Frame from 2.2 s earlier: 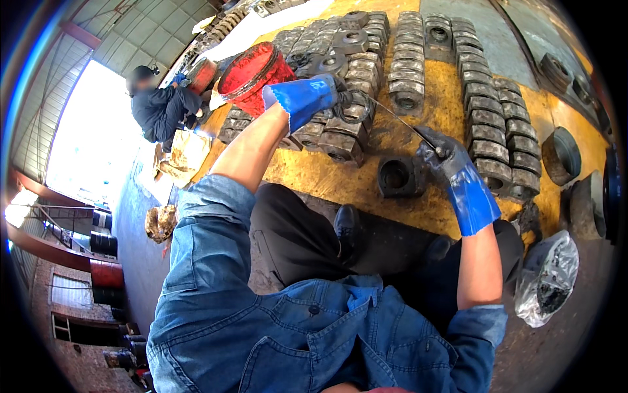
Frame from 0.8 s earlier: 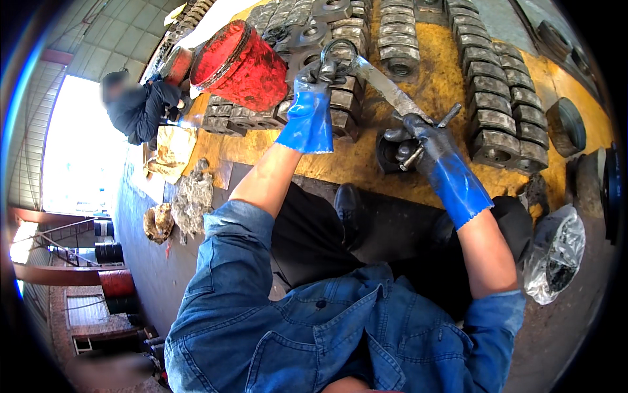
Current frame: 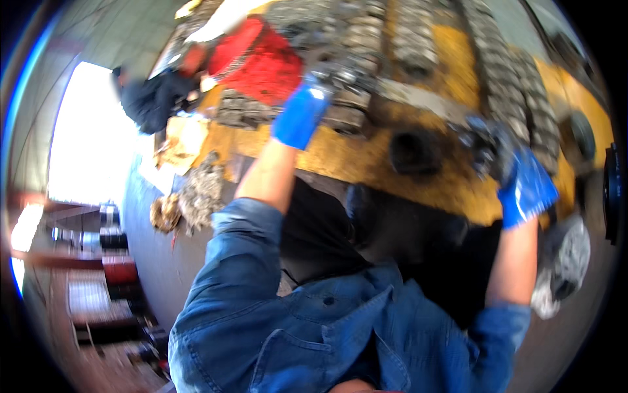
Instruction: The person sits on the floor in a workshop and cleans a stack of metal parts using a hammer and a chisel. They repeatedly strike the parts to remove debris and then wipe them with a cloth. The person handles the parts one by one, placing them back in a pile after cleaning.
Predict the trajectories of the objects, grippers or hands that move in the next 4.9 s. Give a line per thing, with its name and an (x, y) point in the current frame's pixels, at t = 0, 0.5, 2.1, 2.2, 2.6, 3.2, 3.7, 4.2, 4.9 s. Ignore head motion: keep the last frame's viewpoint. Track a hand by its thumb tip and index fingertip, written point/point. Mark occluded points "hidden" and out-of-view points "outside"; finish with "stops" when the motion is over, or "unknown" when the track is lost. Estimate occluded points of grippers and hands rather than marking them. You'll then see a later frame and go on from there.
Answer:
black seal ring: (353, 71) (389, 79) (380, 65) (383, 67) (386, 80) (377, 70) (371, 63) (382, 71) (375, 58)
long flat metal scraper blade: (424, 99) (431, 114) (444, 91) (446, 93) (436, 97) (447, 84) (438, 106) (429, 112) (417, 106)
thin metal rod tool: (481, 147) hidden (501, 146) (501, 149) (496, 145) (508, 144) (498, 151) (496, 149) hidden
left hand: (339, 81)/(346, 79) (374, 84)/(378, 81) (364, 70)/(372, 65) (365, 69)/(374, 64) (374, 84)/(376, 77) (372, 77)/(376, 77) (364, 79)/(370, 78) (360, 77)/(368, 76) (354, 64)/(367, 60)
right hand: (493, 127)/(476, 124) (486, 129)/(488, 137) (488, 120)/(467, 121) (489, 122)/(468, 123) (483, 121)/(464, 125) (496, 117)/(474, 120) (483, 126)/(465, 133) (480, 128)/(462, 138) (470, 125)/(472, 131)

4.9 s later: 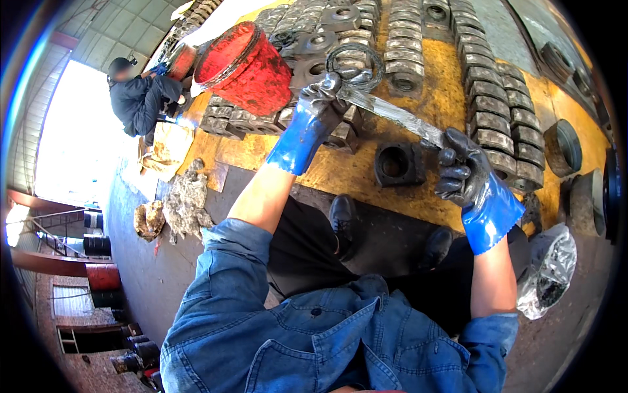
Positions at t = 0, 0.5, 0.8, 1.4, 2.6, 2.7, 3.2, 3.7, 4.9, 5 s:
black seal ring: (354, 67) (342, 60) (346, 61) (368, 93) (242, 59) hidden hidden hidden hidden hidden
long flat metal scraper blade: (396, 115) (399, 106) (412, 102) (417, 108) (443, 100) (455, 97) (568, 102) (533, 308) (508, 347) (512, 350)
thin metal rod tool: hidden hidden hidden (476, 160) (487, 163) (495, 172) (565, 203) (503, 344) hidden hidden
left hand: (333, 72)/(347, 69) (322, 65)/(340, 62) (333, 73)/(346, 70) (350, 96)/(361, 100) (218, 45)/(237, 46) (238, 51)/(256, 52) (365, 102)/(382, 109) (392, 154)/(408, 163) (374, 141)/(389, 145) (377, 140)/(392, 144)
right hand: (451, 132)/(453, 138) (457, 129)/(433, 136) (464, 128)/(437, 133) (467, 127)/(446, 135) (486, 131)/(462, 135) (498, 135)/(471, 136) (577, 158)/(559, 134) (517, 335)/(516, 333) (508, 349)/(516, 340) (512, 353)/(521, 344)

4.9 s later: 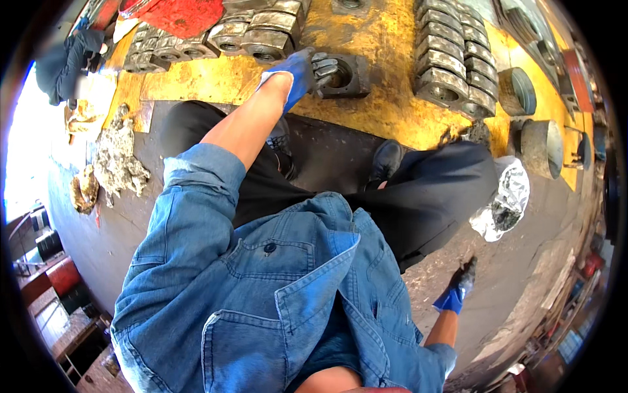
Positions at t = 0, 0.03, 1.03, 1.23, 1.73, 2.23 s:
long flat metal scraper blade: (470, 265) (475, 268) (358, 101) (351, 102) (357, 106) (352, 92)
left hand: (315, 49)/(331, 53) (318, 48)/(335, 53) outside outside outside outside
right hand: (470, 267)/(477, 259) (476, 271)/(483, 264) (362, 128)/(363, 117) (357, 128)/(360, 122) (355, 140)/(357, 124) (361, 114)/(364, 107)

